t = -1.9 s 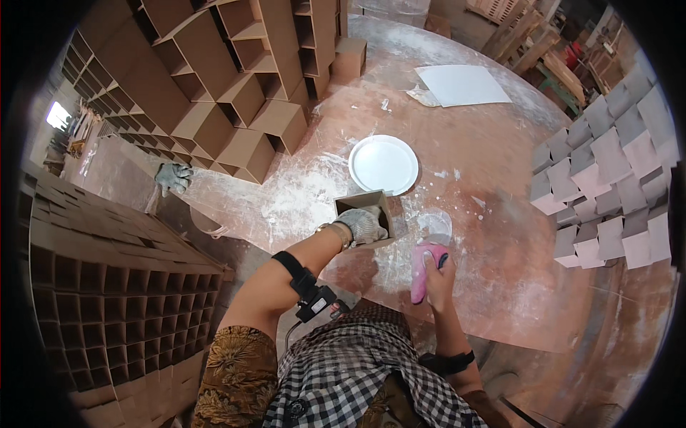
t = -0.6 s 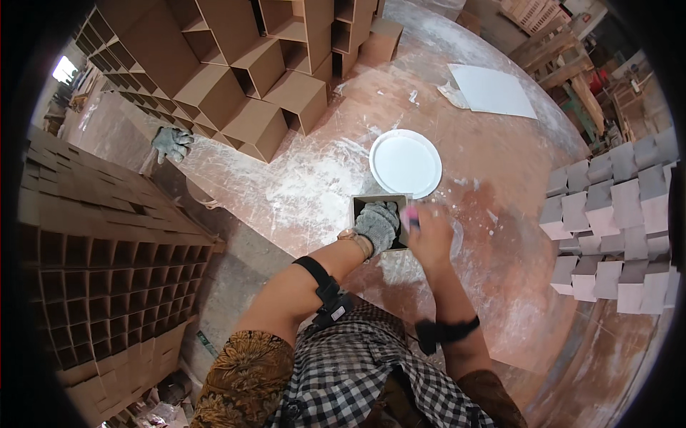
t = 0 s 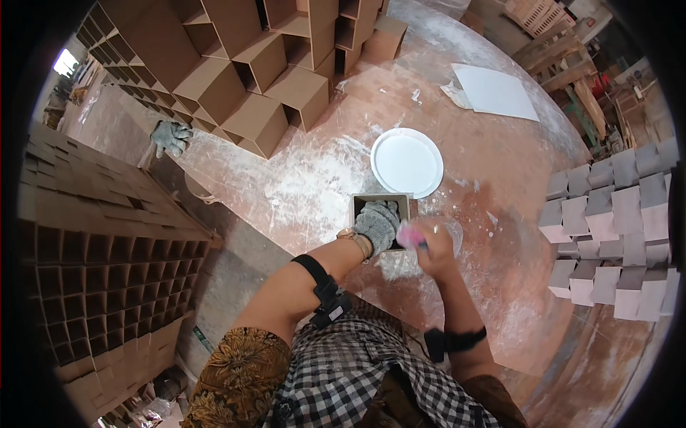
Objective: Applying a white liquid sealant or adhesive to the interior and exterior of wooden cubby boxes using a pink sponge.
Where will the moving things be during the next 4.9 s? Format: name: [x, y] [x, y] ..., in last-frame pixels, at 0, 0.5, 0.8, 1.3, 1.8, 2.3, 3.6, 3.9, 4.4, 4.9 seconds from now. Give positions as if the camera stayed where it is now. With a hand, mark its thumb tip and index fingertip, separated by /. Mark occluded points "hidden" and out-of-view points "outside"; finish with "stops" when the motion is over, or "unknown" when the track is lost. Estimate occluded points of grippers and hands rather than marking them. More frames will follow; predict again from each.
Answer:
small open wooden cubby box: [382, 221] [381, 221] [378, 218] [368, 221] [373, 230] [374, 232] [372, 228] [373, 229] [371, 232] [363, 249]
pink sponge applicator: [412, 236] [415, 246] [439, 293] [422, 288] [394, 271] [389, 268] [411, 228] [405, 247] [394, 293] [421, 284]
left hand: [390, 226]/[390, 214] [391, 231]/[387, 214] [395, 232]/[382, 222] [381, 229]/[376, 229] [375, 239]/[381, 227] [375, 242]/[383, 228] [375, 240]/[382, 229] [374, 240]/[383, 228] [376, 242]/[387, 229] [365, 257]/[373, 253]
right hand: [421, 235]/[412, 222] [418, 248]/[419, 234] [437, 285]/[440, 275] [424, 276]/[424, 269] [405, 273]/[405, 256] [403, 273]/[394, 254] [416, 244]/[413, 225] [411, 250]/[412, 239] [398, 293]/[395, 283] [420, 273]/[423, 261]

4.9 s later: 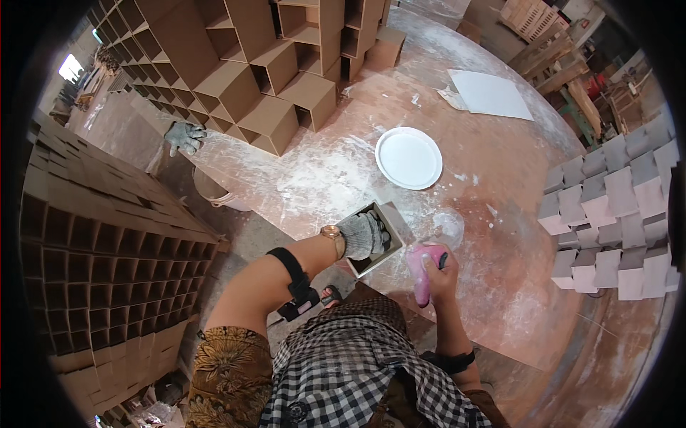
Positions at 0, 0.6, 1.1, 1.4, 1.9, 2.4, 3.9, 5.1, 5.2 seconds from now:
small open wooden cubby box: [369, 240] [368, 238] [373, 239] [354, 252] [368, 236] [379, 227] stops
pink sponge applicator: [426, 269] [399, 223] [428, 261] [441, 286] [418, 275] [441, 227] [407, 233] [408, 247] [410, 247]
left hand: [371, 247]/[379, 243] [385, 245]/[376, 236] [382, 244]/[377, 237] [369, 257]/[363, 240] [373, 247]/[377, 226] [382, 235]/[379, 217] [384, 238]/[380, 214] stops
right hand: [424, 257]/[426, 247] [402, 223]/[401, 212] [434, 264]/[429, 254] [446, 272]/[445, 266] [432, 260]/[421, 252] [447, 212]/[445, 206] [411, 233]/[411, 217] [409, 237]/[412, 227] [412, 237]/[414, 227]

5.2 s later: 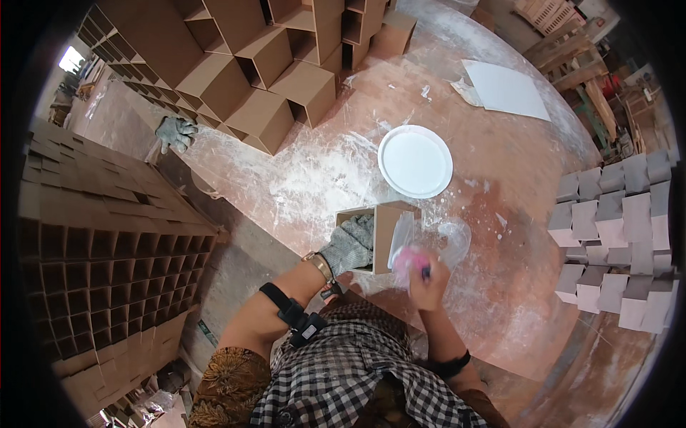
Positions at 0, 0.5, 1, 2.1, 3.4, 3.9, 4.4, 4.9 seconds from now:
pink sponge applicator: [411, 264] [416, 245] [415, 214] [394, 274] [395, 224] [408, 216] [407, 209] [397, 209]
right hand: [414, 253]/[417, 242] [413, 241]/[415, 229] [413, 219]/[417, 208] [400, 261]/[397, 248] [398, 232]/[395, 216] [407, 223]/[410, 207] [406, 216]/[409, 202] [397, 218]/[394, 203]

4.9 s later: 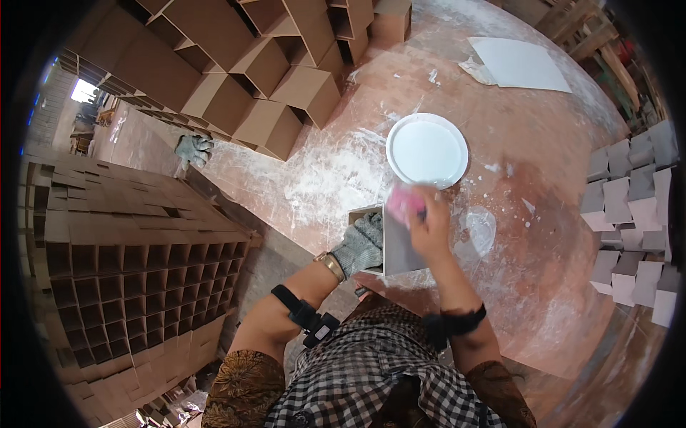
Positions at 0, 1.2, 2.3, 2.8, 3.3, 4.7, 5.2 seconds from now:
small open wooden cubby box: [389, 238] [388, 238] [388, 240] [358, 247] [351, 259] [345, 237] [355, 231]
pink sponge applicator: [405, 204] [400, 258] [464, 293] [445, 289] [310, 325] [408, 341] [452, 302]
left hand: [393, 245]/[390, 224] [392, 247]/[392, 225] [388, 255]/[396, 226] [356, 269]/[369, 244] [349, 288]/[364, 256] [348, 264]/[358, 236] [346, 228]/[354, 219]
right hand: [406, 214]/[401, 198] [407, 258]/[401, 241] [482, 282]/[478, 268] [466, 277]/[461, 259] [325, 328]/[299, 312] [415, 343]/[413, 326] [473, 287]/[468, 276]

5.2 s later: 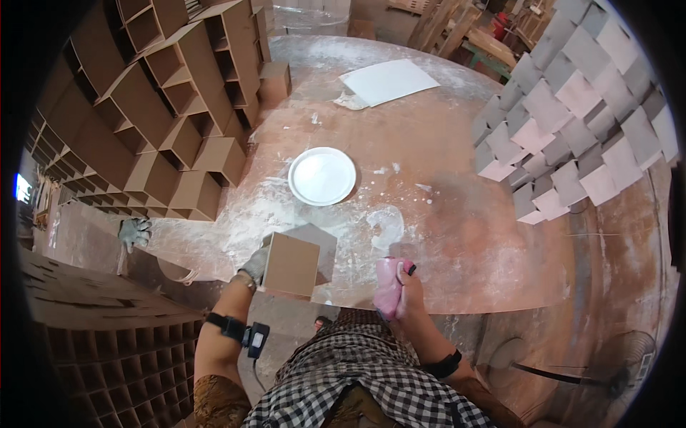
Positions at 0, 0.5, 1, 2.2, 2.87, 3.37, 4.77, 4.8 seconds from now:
small open wooden cubby box: [290, 264] [302, 260] [313, 256] [321, 252] stops
pink sponge applicator: [390, 285] [388, 284] [372, 271] [366, 268] [368, 268] [360, 269] [347, 244] [346, 231]
left hand: [282, 264]/[287, 255] [292, 262]/[294, 255] [311, 259]/[308, 247] [323, 262]/[318, 245] [329, 259]/[327, 242] [324, 260]/[321, 242] stops
right hand: [401, 264]/[394, 259] [394, 264]/[387, 262] [374, 253]/[369, 251] [356, 257]/[359, 260] [360, 253]/[366, 251] [354, 258]/[359, 257] [345, 236]/[350, 232] [345, 228]/[350, 224]

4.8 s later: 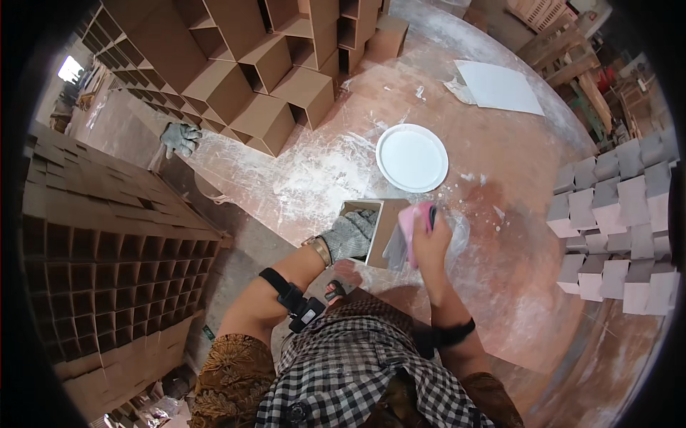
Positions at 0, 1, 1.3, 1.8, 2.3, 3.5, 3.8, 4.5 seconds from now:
pink sponge applicator: [415, 226] [392, 275] [405, 237] [391, 264] [427, 187] [399, 236] [383, 271] [382, 241]
right hand: [416, 223]/[421, 219] [399, 251]/[401, 246] [404, 232]/[409, 229] [391, 246]/[397, 239] [427, 170]/[434, 168] [400, 228]/[406, 220] [389, 258]/[390, 246] [389, 243]/[386, 228]

